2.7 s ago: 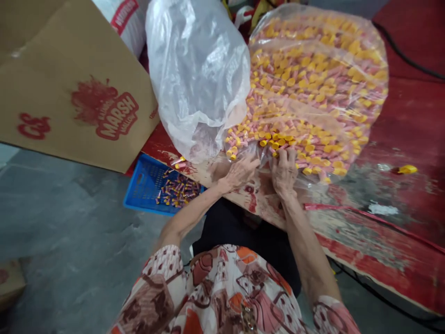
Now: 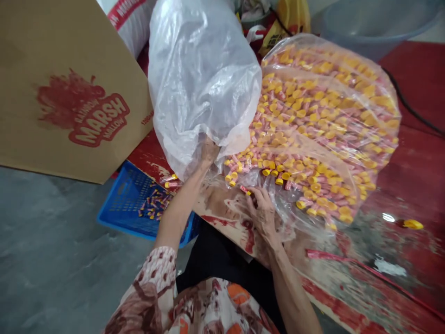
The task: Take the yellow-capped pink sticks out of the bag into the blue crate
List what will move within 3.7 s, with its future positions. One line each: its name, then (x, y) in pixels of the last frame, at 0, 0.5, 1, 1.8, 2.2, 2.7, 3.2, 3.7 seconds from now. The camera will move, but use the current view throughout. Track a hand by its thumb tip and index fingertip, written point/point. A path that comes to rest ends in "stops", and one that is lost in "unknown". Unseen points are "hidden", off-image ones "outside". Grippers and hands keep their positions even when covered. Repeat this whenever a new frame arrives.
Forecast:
yellow-capped pink stick: (245, 190) (251, 192) (254, 193) hidden hidden hidden hidden hidden
yellow-capped pink stick: hidden hidden hidden hidden hidden (250, 190) (244, 198) hidden
right hand: (248, 196)/(242, 190) (254, 196)/(250, 192) (253, 197)/(252, 196) (271, 177)/(268, 174) (264, 188)/(260, 182) (253, 193)/(247, 187) (251, 200)/(249, 189) (275, 190)/(268, 184)

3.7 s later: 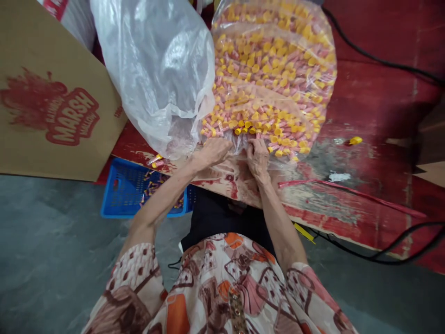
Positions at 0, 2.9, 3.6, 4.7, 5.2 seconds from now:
left hand: (225, 153)/(227, 149) (181, 99)/(173, 92) (185, 148)/(190, 146) (223, 156)/(226, 153) (166, 169)/(168, 169)
right hand: (250, 145)/(244, 142) (235, 149)/(238, 148) (239, 150)/(239, 153) (234, 132)/(234, 132) (235, 129)/(232, 134)

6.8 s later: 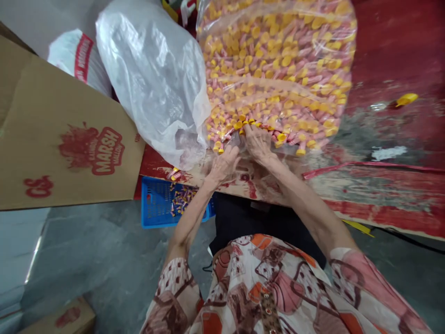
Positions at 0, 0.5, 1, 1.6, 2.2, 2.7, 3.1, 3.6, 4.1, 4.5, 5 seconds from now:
left hand: (236, 156)/(238, 156) (181, 175)/(185, 174) (181, 144)/(181, 143) (233, 153)/(232, 152) (226, 161)/(227, 161) (186, 143)/(184, 138) (192, 140)/(191, 137) (232, 152)/(231, 151) (231, 157)/(237, 155) (184, 157)/(187, 159) (194, 132)/(193, 128)
right hand: (244, 133)/(243, 130) (242, 136)/(240, 135) (244, 141)/(240, 140) (235, 152)/(232, 146) (241, 129)/(239, 125) (243, 149)/(237, 147) (241, 146)/(237, 144) (236, 153)/(236, 147) (243, 137)/(237, 130) (237, 143)/(234, 138) (238, 142)/(235, 138)

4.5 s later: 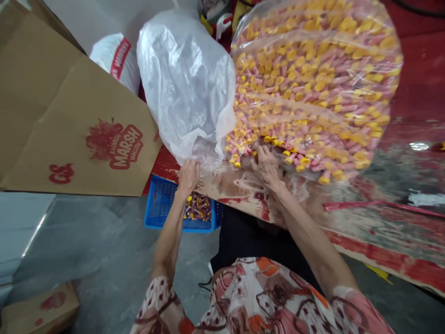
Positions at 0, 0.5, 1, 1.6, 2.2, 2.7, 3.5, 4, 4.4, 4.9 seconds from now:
yellow-capped pink stick: (254, 153) (256, 153) (240, 168) hidden hidden hidden hidden hidden hidden hidden
yellow-capped pink stick: hidden hidden hidden hidden hidden (246, 158) (254, 155) (253, 171) hidden hidden
left hand: (198, 164)/(200, 166) (211, 140)/(210, 136) (225, 168)/(231, 163) (244, 173)/(245, 171) (219, 182)/(220, 182) (207, 148)/(208, 142) (213, 148)/(212, 145) (248, 173)/(244, 173) (265, 168)/(267, 169) (256, 172)/(257, 173)
right hand: (254, 158)/(250, 152) (256, 158)/(253, 153) (243, 167)/(243, 166) (266, 163)/(259, 160) (248, 161)/(244, 152) (246, 160)/(244, 160) (254, 157)/(258, 161) (269, 156)/(265, 160) (283, 150)/(275, 148) (279, 154)/(271, 151)

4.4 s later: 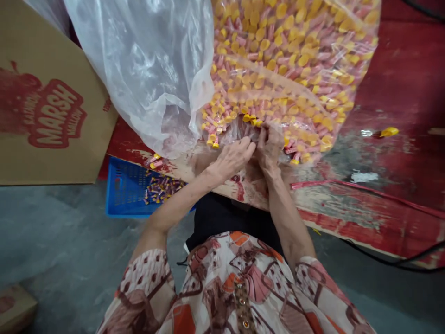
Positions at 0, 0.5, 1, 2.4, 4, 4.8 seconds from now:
yellow-capped pink stick: hidden hidden hidden hidden (238, 131) (228, 147)
left hand: (243, 150)/(244, 152) (233, 155)/(234, 157) (225, 160)/(226, 160) (219, 152)/(220, 151) (169, 100)/(169, 100) (207, 157)/(214, 147)
right hand: (260, 132)/(253, 130) (256, 137)/(249, 134) (246, 123)/(241, 122) (221, 157)/(222, 154) (235, 137)/(233, 133) (232, 148)/(227, 145)

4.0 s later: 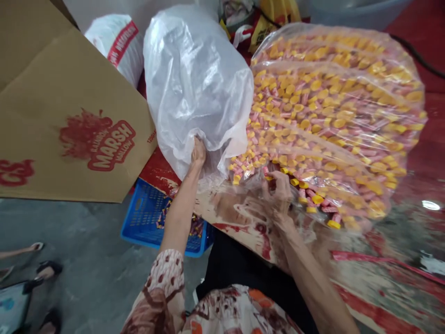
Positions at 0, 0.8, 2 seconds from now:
yellow-capped pink stick: (267, 174) (254, 188) hidden
left hand: (203, 136)/(202, 135) (232, 194)/(240, 185) (199, 207)/(200, 208)
right hand: (264, 180)/(261, 175) (259, 190)/(253, 185) (278, 173)/(273, 171)

